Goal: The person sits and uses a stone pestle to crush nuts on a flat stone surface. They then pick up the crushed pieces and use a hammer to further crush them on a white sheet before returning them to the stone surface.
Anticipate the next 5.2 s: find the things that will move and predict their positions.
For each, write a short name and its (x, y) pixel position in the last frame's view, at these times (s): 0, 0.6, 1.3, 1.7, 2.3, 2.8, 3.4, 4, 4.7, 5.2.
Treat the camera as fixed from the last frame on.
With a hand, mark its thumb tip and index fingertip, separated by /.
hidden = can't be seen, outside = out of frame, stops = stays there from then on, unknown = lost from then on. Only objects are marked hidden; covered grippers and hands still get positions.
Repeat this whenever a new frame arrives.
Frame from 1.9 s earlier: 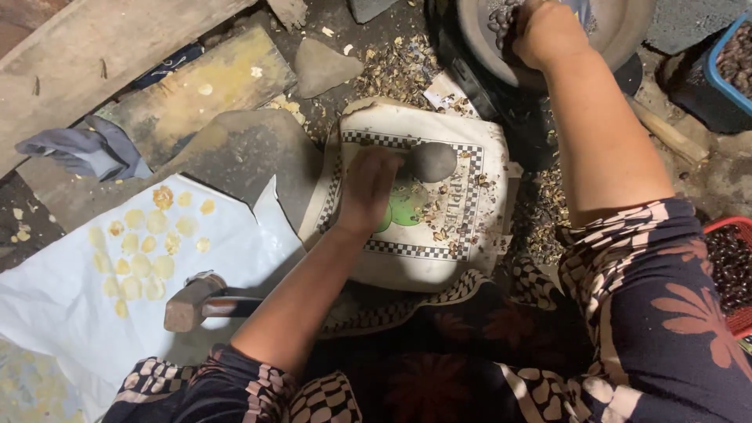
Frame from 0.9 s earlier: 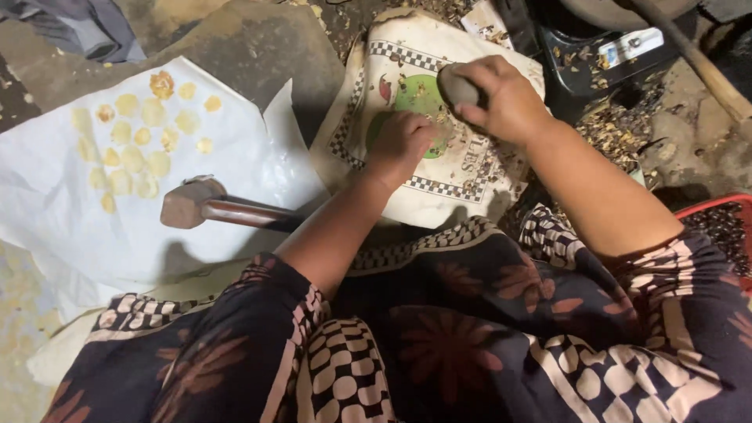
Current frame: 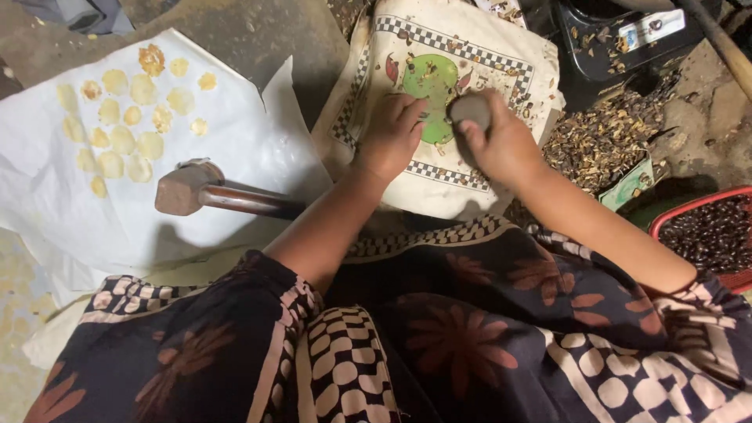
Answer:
round grey stone pestle: (470, 113) (463, 104) (451, 114) (439, 114) (462, 116) (452, 98) (445, 89) (421, 81) (462, 54) (462, 54)
left hand: (423, 122)/(425, 112) (435, 119)/(434, 107) (421, 119)/(418, 115) (407, 119)/(415, 105) (432, 116)/(428, 107) (403, 111)/(408, 94) (411, 115)/(404, 89) (427, 131)/(397, 80) (440, 125)/(442, 121) (426, 94)/(430, 90)
right hand: (462, 132)/(474, 98) (461, 133)/(467, 97) (455, 126)/(458, 93) (442, 127)/(448, 96) (462, 139)/(461, 101) (449, 112)/(462, 82) (443, 107)/(449, 75) (431, 106)/(429, 77) (461, 146)/(466, 134) (467, 126)/(465, 122)

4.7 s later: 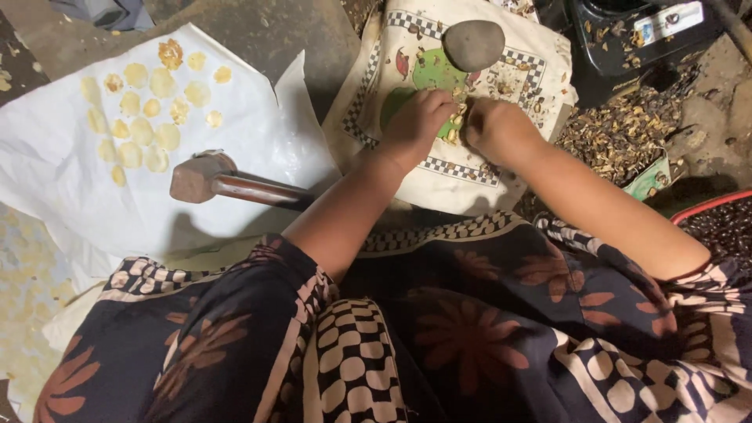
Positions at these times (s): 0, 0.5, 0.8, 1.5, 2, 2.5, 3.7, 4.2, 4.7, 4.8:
hammer with brown handle: (226, 184) (226, 184) (226, 184) (226, 184) (226, 184) (210, 169) (222, 111) (213, 96) (141, 99) (137, 97)
handful of shelled nut kernels: hidden hidden hidden (406, 96) (263, 0) hidden hidden hidden hidden hidden
left hand: (449, 115)/(450, 111) (434, 81)/(439, 78) (429, 87)/(444, 72) (406, 76)/(409, 77) (274, 33)/outside (158, 138)/(159, 127) (164, 133)/(161, 114) (149, 159)/(145, 143) (172, 157)/(160, 124) (171, 157)/(162, 127)
right hand: (470, 136)/(475, 125) (476, 114)/(474, 110) (482, 104)/(477, 109) (444, 152)/(435, 156) (357, 110)/(349, 78) (226, 192)/(241, 174) (220, 130)/(248, 109) (213, 116)/(238, 97) (151, 130)/(175, 120) (146, 136)/(182, 139)

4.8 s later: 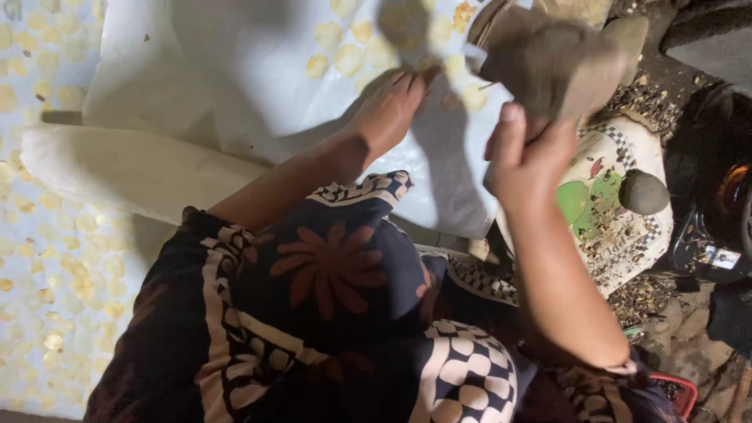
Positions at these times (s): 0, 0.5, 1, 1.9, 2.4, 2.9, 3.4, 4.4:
hammer with brown handle: (543, 82) (469, 83) (436, 106) (424, 105) (402, 117) (408, 113) (455, 132) (467, 148)
left hand: (404, 101)/(432, 76) (368, 94)/(373, 92) (365, 101)/(361, 97) (340, 84)/(341, 48) (339, 83)/(338, 43) (356, 73)/(338, 23) (349, 7)/outside (590, 237)/(613, 196)
right hand: (504, 110)/(514, 131) (448, 108)/(473, 112) (429, 126)/(451, 116) (408, 125)/(437, 120) (397, 134)/(424, 128) (407, 143)/(430, 141) (442, 157)/(467, 151) outside

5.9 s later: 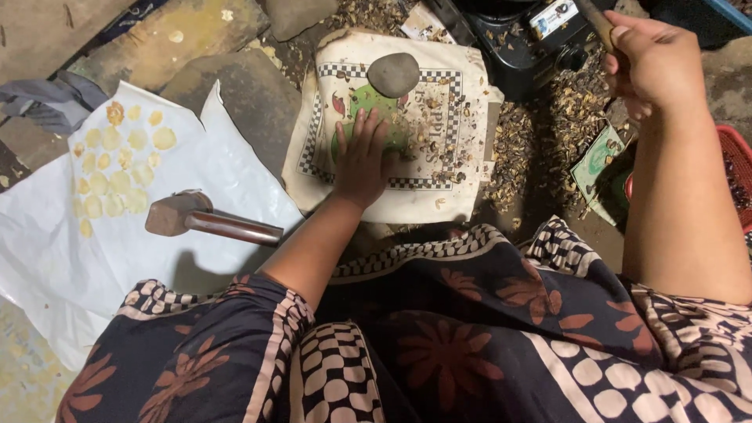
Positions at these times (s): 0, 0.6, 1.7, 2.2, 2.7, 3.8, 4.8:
slotted ladle with wooden handle: (591, 14) (588, 22) (482, 89) (461, 95) (747, 258) (677, 232) (687, 234)
scoop of roasted grey nuts: hidden hidden (428, 60) (402, 139) stops
left hand: (392, 154)/(389, 126) (395, 152)/(387, 124) (416, 161)/(358, 106) (420, 157)/(365, 106) (419, 161)/(384, 110) (411, 164)/(384, 115) (409, 161)/(383, 116)
right hand: (617, 30)/(603, 16) (623, 38)/(607, 23) (582, 154)/(574, 128) (554, 180)/(548, 152) (663, 291)/(585, 268) (645, 294)/(650, 285) (635, 308)/(647, 303)

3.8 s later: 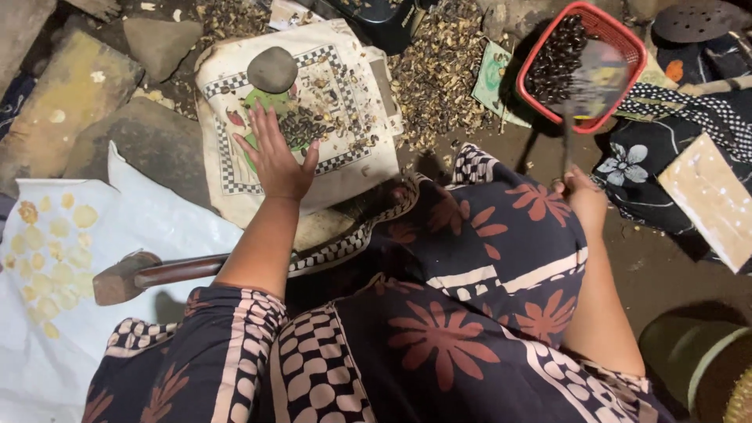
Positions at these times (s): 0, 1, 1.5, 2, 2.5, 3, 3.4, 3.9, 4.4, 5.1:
slotted ladle with wooden handle: (570, 112) (577, 110) (548, 25) outside outside outside outside outside stops
scoop of glossy dark nuts: hidden (577, 68) outside hidden hidden hidden hidden hidden hidden hidden
left hand: (318, 146)/(271, 111) (315, 144)/(271, 113) (312, 143)/(271, 114) (310, 144)/(270, 113) (314, 145)/(271, 111) (313, 146)/(269, 113) (312, 144)/(271, 112) (318, 147)/(274, 113) (323, 142)/(312, 126) (299, 126)/(298, 120)
right hand: (568, 175)/(570, 167) (564, 191)/(573, 183) (572, 128)/(577, 110) outside outside outside outside (362, 90)/(368, 87) (299, 96)/(297, 96) (282, 85)/(252, 62)

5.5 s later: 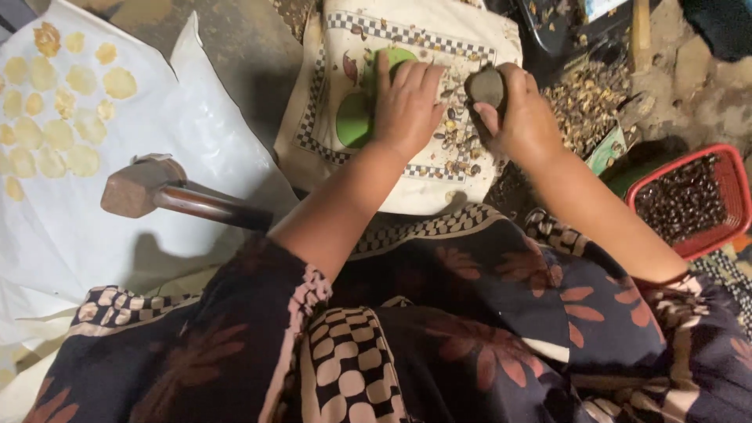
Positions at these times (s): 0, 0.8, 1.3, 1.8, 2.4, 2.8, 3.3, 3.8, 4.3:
round grey stone pestle: (486, 89) (464, 84) (467, 107) (465, 112) (424, 115) (454, 86) (434, 75) (450, 68) (443, 86)
scoop of roasted grey nuts: hidden hidden hidden (404, 107) (401, 107) (399, 107) (399, 107) (408, 110) (412, 125)
left hand: (443, 103)/(447, 64) (431, 119)/(425, 109) (417, 79)/(431, 47) (398, 115)/(400, 85) (397, 113)/(395, 84) (397, 113)/(395, 81) (400, 111)/(394, 82) (415, 106)/(408, 81) (415, 75)/(411, 69)
right hand: (482, 106)/(500, 70) (459, 98)/(469, 67) (464, 123)/(462, 92) (466, 121)/(471, 92) (422, 125)/(418, 112) (444, 101)/(450, 71) (429, 82)/(442, 48) (440, 75)/(454, 56) (442, 97)/(444, 67)

